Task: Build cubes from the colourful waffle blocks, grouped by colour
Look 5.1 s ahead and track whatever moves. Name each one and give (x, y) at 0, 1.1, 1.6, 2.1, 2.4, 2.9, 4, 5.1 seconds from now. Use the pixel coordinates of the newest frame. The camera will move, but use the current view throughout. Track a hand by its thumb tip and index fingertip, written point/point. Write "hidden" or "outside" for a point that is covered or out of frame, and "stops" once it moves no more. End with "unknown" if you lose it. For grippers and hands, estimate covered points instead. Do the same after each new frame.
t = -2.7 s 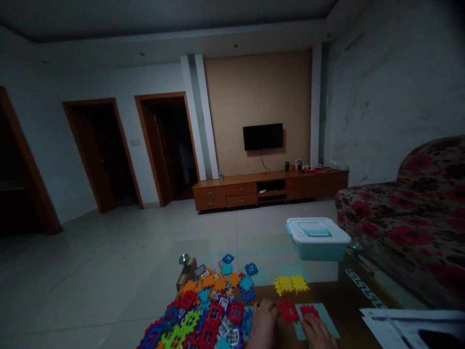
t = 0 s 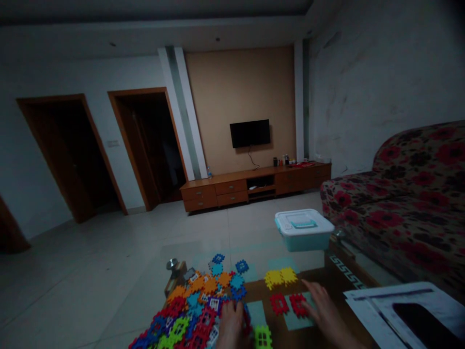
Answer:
red waffle block: hidden hidden hidden hidden outside (311, 322) (297, 297) (297, 297)
red waffle block: hidden hidden hidden outside outside outside (283, 302) (281, 299)
left hand: (242, 339)/(242, 307) (198, 334)/(202, 307) outside/(279, 335) outside outside outside/(295, 343) (278, 313)/(278, 300) unknown
right hand: (306, 304)/(300, 287) (313, 318)/(306, 309) outside/(263, 329) unknown

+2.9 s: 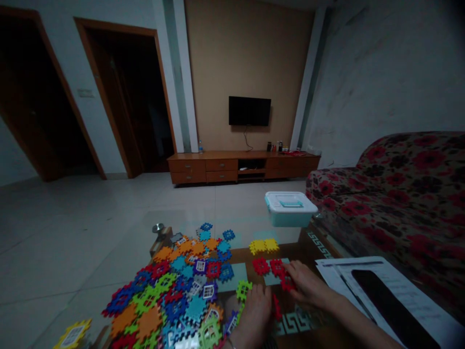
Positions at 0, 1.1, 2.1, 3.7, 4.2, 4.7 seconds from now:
red waffle block: (286, 280) (277, 262) stops
red waffle block: (277, 307) (263, 265) stops
red waffle block: (214, 269) (214, 269) (214, 274) (294, 293) (291, 294) (296, 304)
left hand: (265, 313)/(270, 295) (258, 273)/(259, 264) unknown
right hand: (295, 292)/(281, 272) (289, 301)/(276, 287) (227, 288)/(215, 283) (297, 288)/(289, 287) (303, 304)/(291, 292) (306, 314)/(292, 290)

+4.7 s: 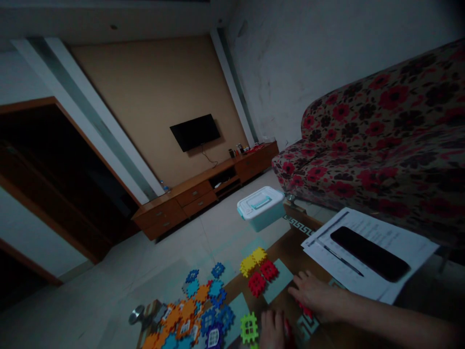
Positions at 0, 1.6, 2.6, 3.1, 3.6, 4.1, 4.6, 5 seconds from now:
red waffle block: hidden outside outside outside (285, 289) (266, 272) stops
red waffle block: hidden hidden hidden hidden outside (257, 282) stops
right hand: (315, 315)/(295, 296) (250, 331)/(237, 336) outside outside (288, 289)/(283, 290) (269, 268)/(263, 273) (277, 279)/(264, 274) (278, 282)/(267, 265)

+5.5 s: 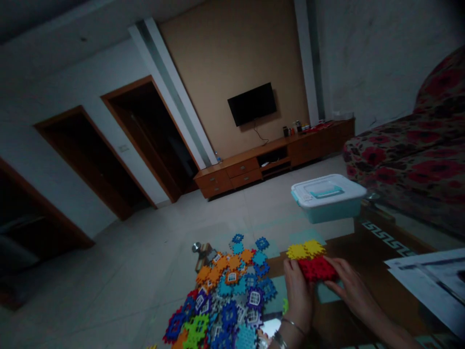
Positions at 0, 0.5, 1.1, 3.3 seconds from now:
red waffle block: hidden hidden (185, 310) (335, 267)
left hand: (309, 290)/(304, 265) (184, 318)/(183, 304) outside/(201, 332) (304, 273)/(302, 261)
right hand: (329, 277)/(323, 260) (318, 291)/(308, 274) (188, 313)/(186, 306) (336, 263)/(330, 256)

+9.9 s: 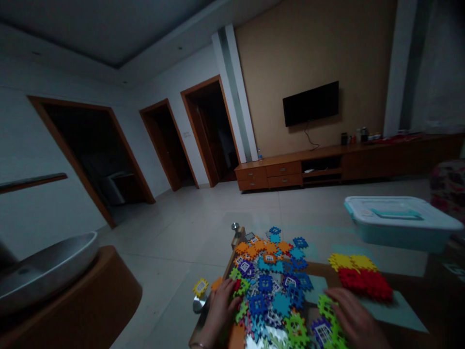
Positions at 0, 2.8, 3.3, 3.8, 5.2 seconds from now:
red waffle block: (235, 286) (372, 268) (371, 271) stops
right hand: (336, 308)/(325, 298) (375, 263)/(379, 267) (385, 272)/(382, 274) (413, 290)/(405, 289) (407, 285)/(396, 286)

